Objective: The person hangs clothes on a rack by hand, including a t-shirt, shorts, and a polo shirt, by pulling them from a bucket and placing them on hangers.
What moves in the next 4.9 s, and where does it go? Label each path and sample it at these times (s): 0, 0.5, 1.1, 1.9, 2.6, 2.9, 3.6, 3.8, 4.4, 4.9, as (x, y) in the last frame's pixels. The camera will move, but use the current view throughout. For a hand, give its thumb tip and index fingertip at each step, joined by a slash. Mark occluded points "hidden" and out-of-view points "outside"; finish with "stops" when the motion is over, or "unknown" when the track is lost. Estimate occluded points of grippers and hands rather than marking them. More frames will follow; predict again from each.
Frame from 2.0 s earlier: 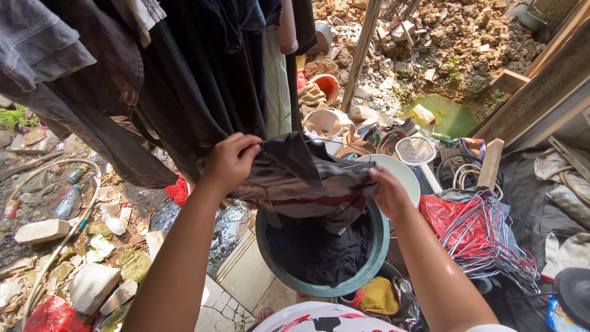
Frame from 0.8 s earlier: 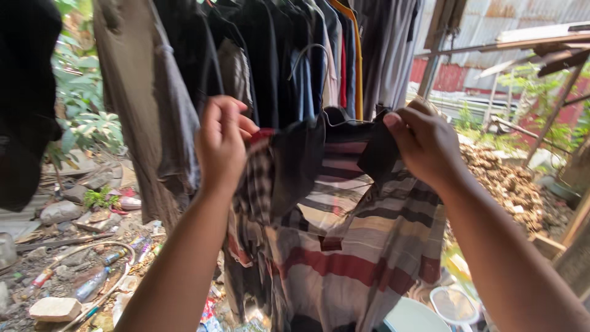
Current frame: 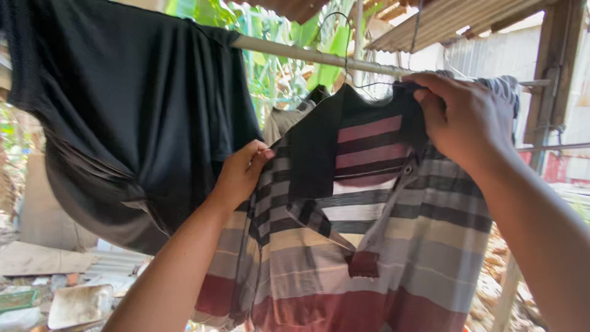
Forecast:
striped polo shirt: (355, 226) (343, 182) outside stops
gray wire hanger: (348, 74) (317, 49) (344, 100) (344, 100) hidden hidden hidden hidden hidden hidden
black t-shirt: (138, 124) (138, 124) (227, 112) (251, 122) (451, 305) outside outside outside outside hidden
left hand: (269, 153)/(267, 154) (205, 70)/(135, 19) (220, 89)/(210, 95) (267, 195)/(257, 175) (441, 277)/(438, 258) outside outside outside outside outside
right hand: (423, 94)/(410, 82) (360, 57)/(352, 48) (288, 82)/(318, 66) (272, 161)/(270, 146) (466, 295)/(450, 262) outside outside outside outside outside

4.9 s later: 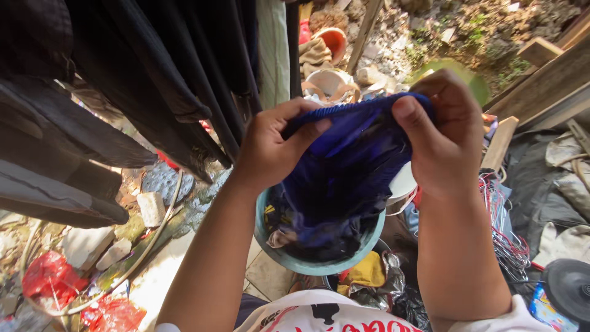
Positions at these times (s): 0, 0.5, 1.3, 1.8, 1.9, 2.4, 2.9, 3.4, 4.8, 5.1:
blue shorts: (346, 161) (346, 191) (339, 195) (322, 200) (337, 189) (325, 196) (343, 211) (299, 183) (334, 209) (336, 205)
left hand: (324, 125)/(325, 120) (483, 60)/(465, 88) (358, 163)/(370, 154) (303, 169)/(275, 159) (314, 201)/(302, 206) (272, 198)/(280, 196) (395, 218)/(408, 217) (232, 128)/(233, 148) (317, 187)/(317, 181) (348, 178)/(355, 174)
right hand: (400, 106)/(410, 110) (338, 140)/(357, 130) (326, 140)/(317, 142) (338, 159)/(328, 157) (347, 153)/(334, 152) (373, 207)/(389, 200) (308, 183)/(300, 185) (373, 179)/(365, 181) (392, 227)/(395, 218) (443, 231)/(453, 235)

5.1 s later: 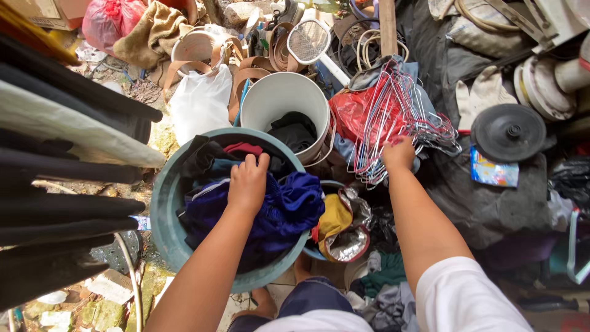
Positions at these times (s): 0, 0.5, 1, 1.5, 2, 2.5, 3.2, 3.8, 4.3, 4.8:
blue shorts: (263, 210) (274, 203) (271, 201) (270, 200) (268, 196) (253, 190) (253, 190) (253, 190) (261, 188) (274, 211)
red wire hanger: hidden hidden hidden (391, 116) (396, 121) (387, 130) (407, 107) (488, 110) (436, 136) (329, 195)
left hand: (258, 171)/(262, 162) (254, 177)/(264, 158) (257, 172)/(258, 160) (255, 171)/(252, 163) (254, 172)/(249, 167) (305, 165)/(304, 154) (352, 166)/(349, 169) (353, 165)/(346, 156) (312, 158)/(297, 138) (221, 181)/(225, 183)
right hand: (385, 143)/(396, 140) (396, 138)/(402, 147) (398, 132)/(400, 132) (381, 131)/(382, 126) (397, 129)/(398, 125) (375, 133)/(377, 131) (382, 139)/(384, 137) (429, 134)/(434, 133) (430, 124)/(417, 131) (332, 192)/(331, 199)

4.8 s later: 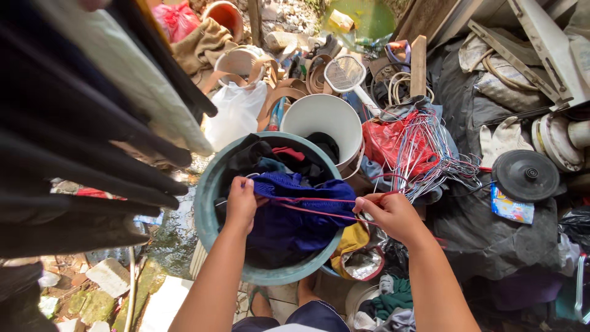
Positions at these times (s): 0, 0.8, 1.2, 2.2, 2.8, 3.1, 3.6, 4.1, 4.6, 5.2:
blue shorts: (300, 212) (231, 278) (245, 271) (257, 184) (170, 196) (73, 228) outside hidden hidden outside
red wire hanger: (355, 205) (283, 257) (309, 317) outside hidden hidden hidden hidden hidden hidden
left hand: (251, 179)/(254, 182) (216, 250)/(208, 222) (225, 245)/(230, 225) outside outside unknown
right hand: (359, 202)/(356, 210) (279, 214)/(274, 220) (297, 250)/(276, 253) (334, 40)/(309, 7) outside outside/(92, 78) unknown

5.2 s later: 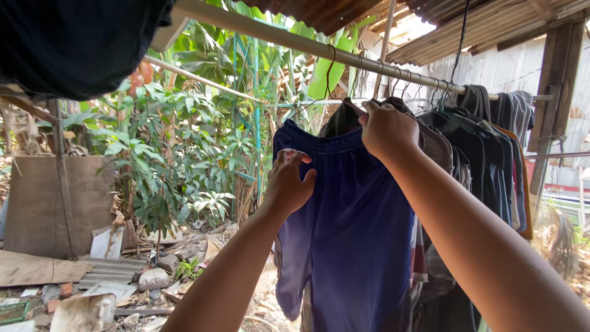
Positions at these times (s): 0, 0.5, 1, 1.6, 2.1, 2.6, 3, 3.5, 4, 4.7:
blue shorts: (346, 226) outside stops
red wire hanger: (327, 97) (338, 103) hidden hidden hidden hidden hidden hidden hidden hidden
left hand: (313, 173)/(307, 160) (321, 188)/(317, 177) outside outside outside outside outside outside outside outside
right hand: (368, 119)/(369, 110) (370, 151)/(379, 110) outside/(532, 286) outside outside outside outside outside outside outside

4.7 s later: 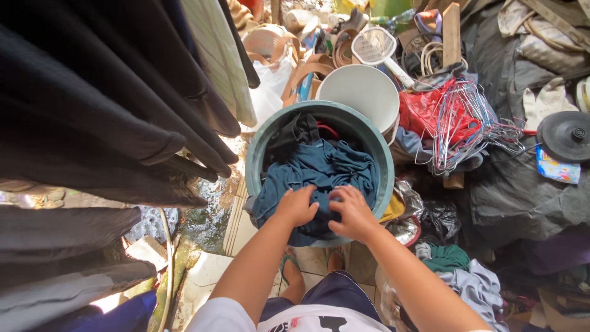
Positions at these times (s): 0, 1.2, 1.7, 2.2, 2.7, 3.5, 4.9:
teal polo shirt: (318, 180) (318, 187) (325, 184) (331, 179) (331, 178) (308, 193) (326, 188)
left hand: (316, 203)/(313, 193) (391, 149)/(391, 151) (356, 199)/(347, 190) (298, 158)/(300, 155) (310, 168)/(298, 168) (255, 161)/(250, 162) (255, 179)/(259, 169)
right hand: (331, 223)/(333, 209) (340, 135)/(330, 132) (381, 172)/(361, 165) (376, 143)/(383, 102) (345, 150)/(335, 143) (347, 165)/(347, 170) (424, 157)/(418, 157)

